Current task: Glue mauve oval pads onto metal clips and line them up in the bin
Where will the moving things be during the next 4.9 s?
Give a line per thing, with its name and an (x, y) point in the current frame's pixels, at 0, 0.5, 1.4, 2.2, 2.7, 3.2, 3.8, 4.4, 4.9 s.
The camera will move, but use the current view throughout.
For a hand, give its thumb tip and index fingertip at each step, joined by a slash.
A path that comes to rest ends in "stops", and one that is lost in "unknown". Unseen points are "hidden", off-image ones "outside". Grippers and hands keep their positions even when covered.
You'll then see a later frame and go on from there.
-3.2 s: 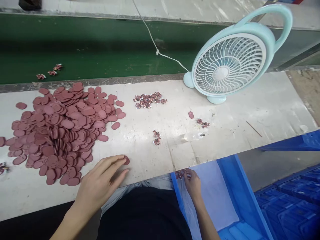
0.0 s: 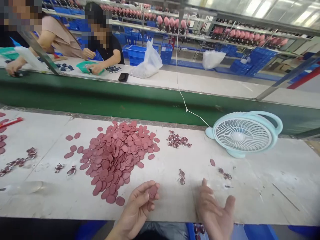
clear plastic glue bottle: (216, 186) (215, 191) (206, 214) (208, 222) (208, 222) (207, 222) (217, 190) (216, 185) (216, 185)
mauve oval pad: (153, 192) (165, 197) (172, 201) (171, 204) (171, 206) (171, 206) (168, 204) (163, 203) (171, 208)
metal clip: (182, 181) (182, 181) (182, 181) (182, 181) (182, 181) (182, 181) (182, 181) (183, 185) (178, 213)
left hand: (151, 192)/(153, 182) (162, 197)/(166, 190) (170, 199)/(174, 195) (168, 202)/(173, 197) (168, 204)/(174, 198) (169, 205)/(173, 199) (165, 201)/(170, 196) (161, 200)/(166, 195) (169, 211)/(171, 199)
right hand: (229, 197)/(206, 180) (220, 183)/(209, 181) (188, 206)/(191, 198) (194, 213)/(193, 201) (194, 216)/(193, 202) (191, 215)/(190, 200) (226, 188)/(219, 179) (181, 185)/(184, 186) (179, 214)/(177, 209)

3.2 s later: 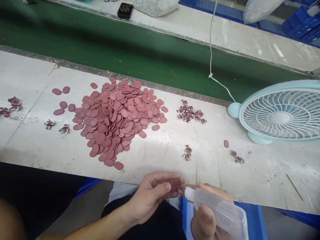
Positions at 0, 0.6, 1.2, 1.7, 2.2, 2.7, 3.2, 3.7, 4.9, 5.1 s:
clear plastic glue bottle: (219, 209) (226, 172) (226, 167) stops
mauve oval pad: (174, 184) (171, 181) (165, 178) (174, 185) (174, 185) (173, 185) (176, 186) (178, 187) (197, 199) (209, 202)
metal clip: (187, 157) (187, 157) (187, 161) (182, 190) (180, 186) (178, 185) (181, 186) (183, 186) (200, 197) (213, 201)
handful of mauve oval pads: hidden hidden hidden hidden hidden hidden hidden hidden (163, 141) (162, 150)
left hand: (173, 183)/(177, 176) (168, 178)/(175, 173) (163, 175)/(169, 171) (171, 188)/(176, 176) (171, 190)/(174, 177) (171, 188)/(171, 193) (173, 188)/(174, 194) (175, 189)/(176, 193) (174, 166)/(177, 146) (174, 175)/(180, 156)
right hand: (201, 201)/(199, 182) (239, 172)/(231, 162) (186, 161)/(189, 163) (183, 193)/(182, 189) (178, 191)/(177, 190) (178, 190)/(176, 188) (181, 193)/(178, 188) (183, 194)/(181, 189) (208, 206)/(198, 197) (218, 209)/(211, 201)

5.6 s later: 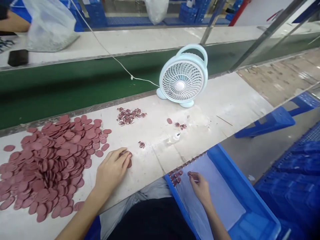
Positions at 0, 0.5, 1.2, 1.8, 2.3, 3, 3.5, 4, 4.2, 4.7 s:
clear plastic glue bottle: (171, 140) (171, 140) (171, 140) (166, 151) (143, 164) (153, 167) (158, 175) stops
mauve oval pad: (190, 174) (184, 179) hidden hidden hidden hidden hidden hidden hidden hidden
metal clip: (193, 176) (186, 181) hidden hidden hidden hidden hidden hidden hidden hidden
mauve oval pad: (130, 163) (129, 163) (116, 169) (124, 180) (128, 189) (126, 182) stops
handful of mauve oval pads: (122, 157) (121, 156) (124, 163) stops
left hand: (129, 157)/(130, 153) (131, 155)/(129, 153) (116, 166)/(120, 158) (124, 175)/(126, 174) (131, 186)/(138, 185) (127, 186)/(127, 174) (122, 184)/(126, 173) stops
right hand: (190, 174)/(190, 174) (182, 180)/(183, 178) (192, 166)/(187, 168) (167, 145)/(156, 148) (140, 160)/(132, 166) (142, 169)/(141, 165) (145, 177)/(144, 166) unknown

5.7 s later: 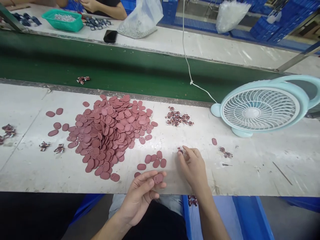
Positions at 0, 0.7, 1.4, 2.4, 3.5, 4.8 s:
mauve oval pad: (158, 179) (166, 183) (168, 182) (212, 204) (205, 200) hidden
metal clip: (181, 151) (170, 182) (172, 180) (216, 210) (206, 204) hidden
bunch of metal clips: (83, 79) (83, 79) (83, 79) (83, 79) (83, 79) (152, 85)
left hand: (155, 180)/(157, 173) (164, 186)/(163, 179) (168, 186)/(168, 189) (162, 153)/(162, 152) (160, 166)/(158, 159) unknown
right hand: (180, 155)/(180, 149) (169, 184)/(167, 182) (172, 184)/(171, 181) (213, 204)/(213, 205) (201, 197)/(203, 194) (149, 89)/(150, 85)

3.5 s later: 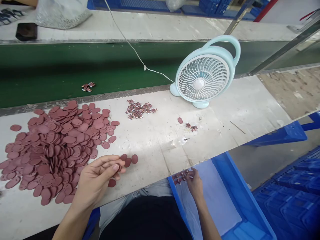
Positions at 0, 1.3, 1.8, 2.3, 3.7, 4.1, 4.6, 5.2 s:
clear plastic glue bottle: (178, 142) (178, 142) (178, 142) (178, 142) (172, 164) (176, 173) (169, 180) (164, 184)
mauve oval pad: (118, 167) hidden hidden (91, 187) (132, 185) (137, 186) (134, 186) (132, 187)
bunch of metal clips: (89, 87) (98, 84) (131, 97) (135, 102) stops
small cluster of metal clips: hidden hidden hidden (146, 126) (148, 151) stops
right hand: (186, 172)/(188, 169) (95, 87)/(96, 82) (128, 95)/(129, 92) (147, 132)/(143, 123) (170, 163)/(160, 161) (168, 174)/(162, 167) (156, 182)/(158, 170) (151, 184)/(154, 174)

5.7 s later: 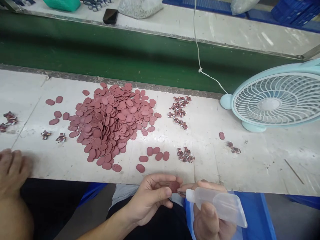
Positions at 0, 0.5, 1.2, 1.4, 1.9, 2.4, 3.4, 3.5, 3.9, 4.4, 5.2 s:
clear plastic glue bottle: (218, 204) (231, 169) (227, 162) stops
mauve oval pad: (174, 187) (170, 183) (163, 176) (164, 178) (172, 184) (173, 186) (226, 194) (236, 202) (212, 193) (207, 192) hidden
metal clip: hidden hidden (189, 161) (200, 168) (177, 184) (178, 185) (234, 197) (244, 207) (215, 199) (210, 197) hidden
mauve oval pad: hidden hidden hidden hidden hidden hidden hidden (169, 156) (172, 167) (164, 165) (160, 173)
left hand: (173, 190)/(175, 179) (169, 186)/(171, 175) (161, 177)/(164, 169) (161, 179)/(165, 170) (169, 190)/(169, 180) (173, 192)/(170, 196) (166, 166)/(175, 162) (166, 163)/(174, 161) (172, 170)/(181, 166) (162, 164)/(166, 160) (158, 171)/(161, 166)
right hand: (205, 197)/(203, 183) (239, 166)/(226, 156) (189, 160)/(192, 163) (198, 171)/(200, 166) (177, 188)/(174, 183) (176, 190)/(174, 185) (235, 199)/(232, 196) (243, 207)/(241, 204) (211, 192)/(212, 192) (205, 190)/(208, 189) (262, 203)/(237, 192)

